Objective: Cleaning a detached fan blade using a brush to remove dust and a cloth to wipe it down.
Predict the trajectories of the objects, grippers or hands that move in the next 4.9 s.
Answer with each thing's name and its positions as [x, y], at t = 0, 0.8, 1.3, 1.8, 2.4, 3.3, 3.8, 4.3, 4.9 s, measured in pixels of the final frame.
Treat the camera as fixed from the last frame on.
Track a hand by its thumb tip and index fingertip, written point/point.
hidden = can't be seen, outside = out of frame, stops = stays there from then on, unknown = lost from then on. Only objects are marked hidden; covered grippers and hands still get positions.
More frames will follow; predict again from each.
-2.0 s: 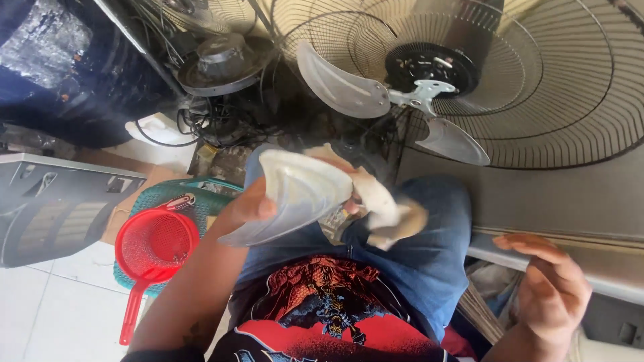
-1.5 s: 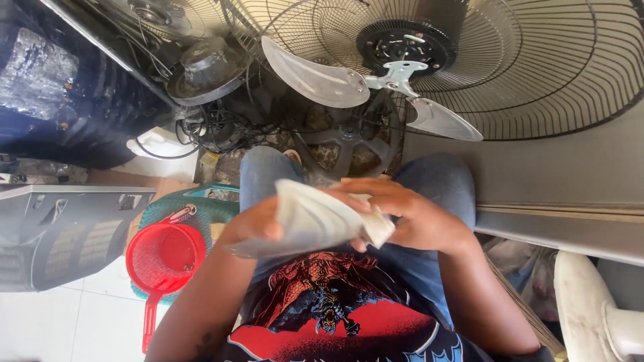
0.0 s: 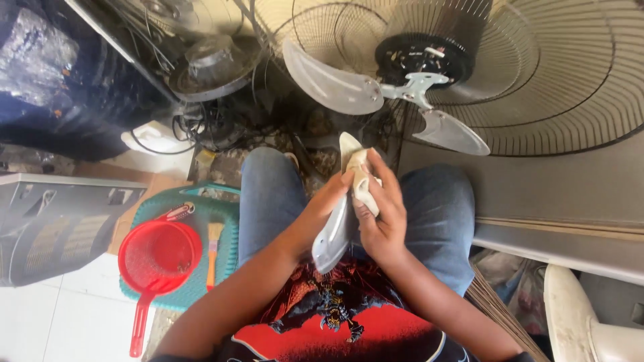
silver metal fan blade: [337, 211] [348, 195] [349, 205] [335, 208] [330, 182] [325, 203] [340, 200] [331, 220] [330, 201]
beige cloth: [361, 181] [352, 218] [374, 197] [362, 186] [384, 183] [363, 179] [373, 165] [340, 161] [353, 177]
left hand: [356, 175]/[382, 175] [346, 165]/[394, 174] [364, 151]/[394, 180] [346, 160]/[377, 179] [327, 143]/[362, 149] [325, 150]/[362, 166] [341, 139]/[384, 145] [313, 153]/[364, 159] [325, 157]/[370, 153]
right hand: [357, 196]/[362, 168] [342, 236]/[345, 222] [356, 209]/[360, 205] [359, 191]/[363, 180] [387, 170]/[390, 165] [388, 174]/[415, 163] [370, 167]/[377, 152] [333, 175]/[350, 165] [352, 196]/[363, 186]

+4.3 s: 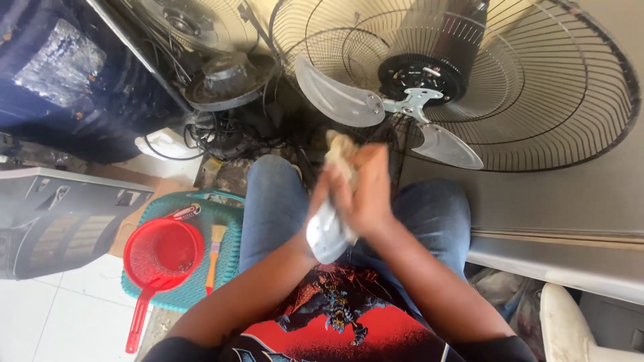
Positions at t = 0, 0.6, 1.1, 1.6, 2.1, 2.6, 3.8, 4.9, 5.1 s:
silver metal fan blade: [330, 216] [330, 198] [340, 212] [341, 208] [365, 186] [358, 163] [368, 166] [366, 170] [362, 185]
beige cloth: [341, 161] [352, 179] [376, 173] [397, 171] [441, 153] [398, 182] [387, 196] [377, 215] [406, 175]
left hand: [317, 152]/[363, 161] [327, 157]/[369, 156] [321, 166]/[370, 180] [349, 175]/[372, 201] [297, 142]/[344, 161] [335, 173]/[337, 168] [345, 176]/[342, 173] [346, 172]/[343, 172] [346, 185]/[340, 181]
right hand: [334, 173]/[351, 165] [351, 196]/[361, 187] [379, 178]/[388, 168] [419, 166]/[410, 158] [414, 150]/[417, 157] [369, 180]/[373, 176] [391, 177]/[393, 171] [373, 188]/[376, 185] [407, 164]/[410, 162]

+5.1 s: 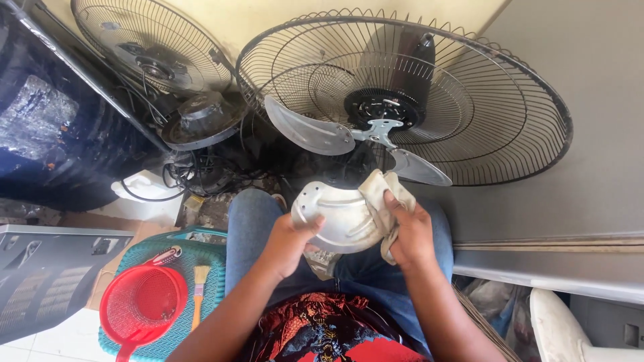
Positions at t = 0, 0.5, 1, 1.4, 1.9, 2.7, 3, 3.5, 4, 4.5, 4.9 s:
silver metal fan blade: [344, 215] [328, 213] [334, 213] [323, 237] [327, 189] [338, 187] [327, 186] [343, 214] [314, 193] [331, 196] [345, 205]
beige cloth: [385, 201] [369, 209] [381, 202] [376, 233] [348, 231] [346, 252] [370, 275] [365, 249] [371, 250] [351, 208] [378, 217]
left hand: [328, 217]/[322, 213] [312, 210]/[307, 210] [321, 214]/[314, 208] [303, 222]/[299, 210] [314, 185]/[303, 185] [308, 177]/[311, 193] [298, 168]/[302, 181] [321, 196]/[314, 216] [291, 168]/[289, 196] [310, 184]/[310, 206] [333, 197]/[330, 219]
right hand: [384, 191]/[387, 188] [367, 201]/[366, 203] [374, 189]/[374, 190] [363, 230]/[364, 217] [343, 219]/[350, 208] [352, 249]/[353, 242] [371, 273]/[363, 257] [359, 219]/[353, 232] [369, 251]/[367, 250] [355, 231]/[375, 199] [376, 203]/[371, 199]

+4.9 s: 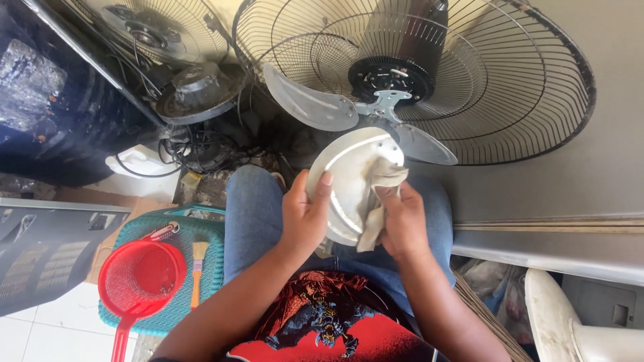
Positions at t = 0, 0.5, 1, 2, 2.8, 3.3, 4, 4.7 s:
silver metal fan blade: [347, 183] [328, 178] [310, 167] [313, 162] [328, 169] [312, 162] [356, 191] [330, 178]
beige cloth: [380, 196] [352, 231] [383, 231] [349, 252] [332, 223] [381, 214] [387, 199] [354, 238]
left hand: [334, 174]/[331, 197] [303, 155]/[298, 187] [278, 154]/[287, 161] [284, 143]/[287, 167] [302, 168]/[310, 171] [284, 159]/[295, 162] [341, 176]/[341, 187] [308, 156]/[306, 181]
right hand: [378, 182]/[373, 177] [346, 239]/[339, 231] [388, 239]/[380, 231] [352, 261]/[349, 253] [322, 207]/[326, 195] [378, 202]/[379, 199] [375, 199]/[372, 190] [340, 243]/[339, 235]

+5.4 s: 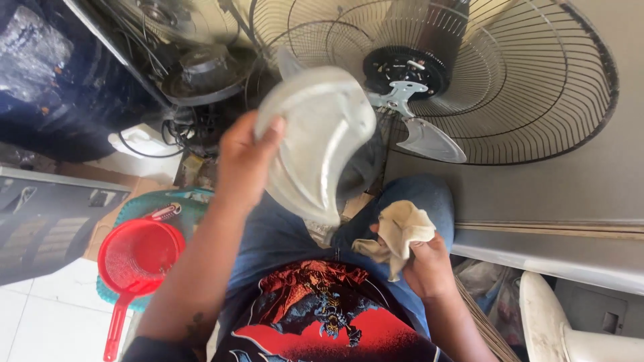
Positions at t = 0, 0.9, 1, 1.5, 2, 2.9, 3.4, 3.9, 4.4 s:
silver metal fan blade: [312, 141] [342, 182] [340, 183] [360, 191] [327, 177] [313, 156] [348, 193] [343, 183] [344, 172]
beige cloth: [401, 233] [468, 156] [433, 160] [407, 146] [387, 189] [384, 220] [375, 157] [357, 188] [332, 196]
left hand: [281, 123]/[287, 119] [324, 164]/[307, 191] [320, 165]/[303, 191] [342, 178]/[331, 203] [310, 170]/[309, 188] [290, 144]/[289, 167] [342, 171]/[327, 200] [311, 162]/[319, 191] [308, 164]/[321, 182]
right hand: [416, 242]/[396, 212] [461, 148]/[457, 143] [423, 163]/[424, 153] [412, 151]/[404, 151] [385, 184]/[375, 187] [384, 234]/[392, 210] [364, 170]/[382, 147] [345, 197]/[351, 176] [329, 199]/[330, 185]

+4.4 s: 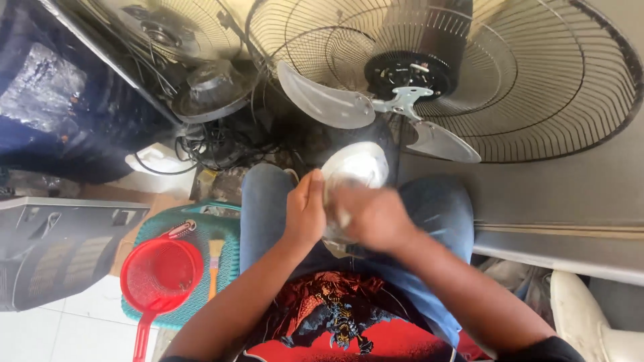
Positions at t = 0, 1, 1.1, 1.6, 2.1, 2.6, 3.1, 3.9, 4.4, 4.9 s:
silver metal fan blade: [352, 181] [335, 145] [351, 153] [329, 144] [327, 143] [327, 150] [325, 152] [338, 156] [347, 164] [349, 165]
beige cloth: [342, 206] [350, 184] [337, 211] [351, 206] [391, 163] [377, 156] [367, 174] [354, 192] [346, 206] [346, 197]
left hand: [315, 176]/[330, 192] [308, 166]/[315, 159] [313, 166]/[315, 157] [294, 170]/[294, 153] [297, 168]/[299, 151] [308, 176]/[307, 162] [303, 178]/[302, 164] [313, 185]/[317, 178] [315, 182]/[322, 191] [321, 183]/[326, 204]
right hand: [339, 209]/[338, 195] [350, 196]/[353, 179] [339, 218]/[339, 199] [352, 215]/[355, 196] [382, 178]/[386, 166] [362, 181]/[369, 168] [357, 195]/[362, 182] [352, 200]/[355, 182] [348, 207]/[352, 197] [354, 196]/[356, 186]

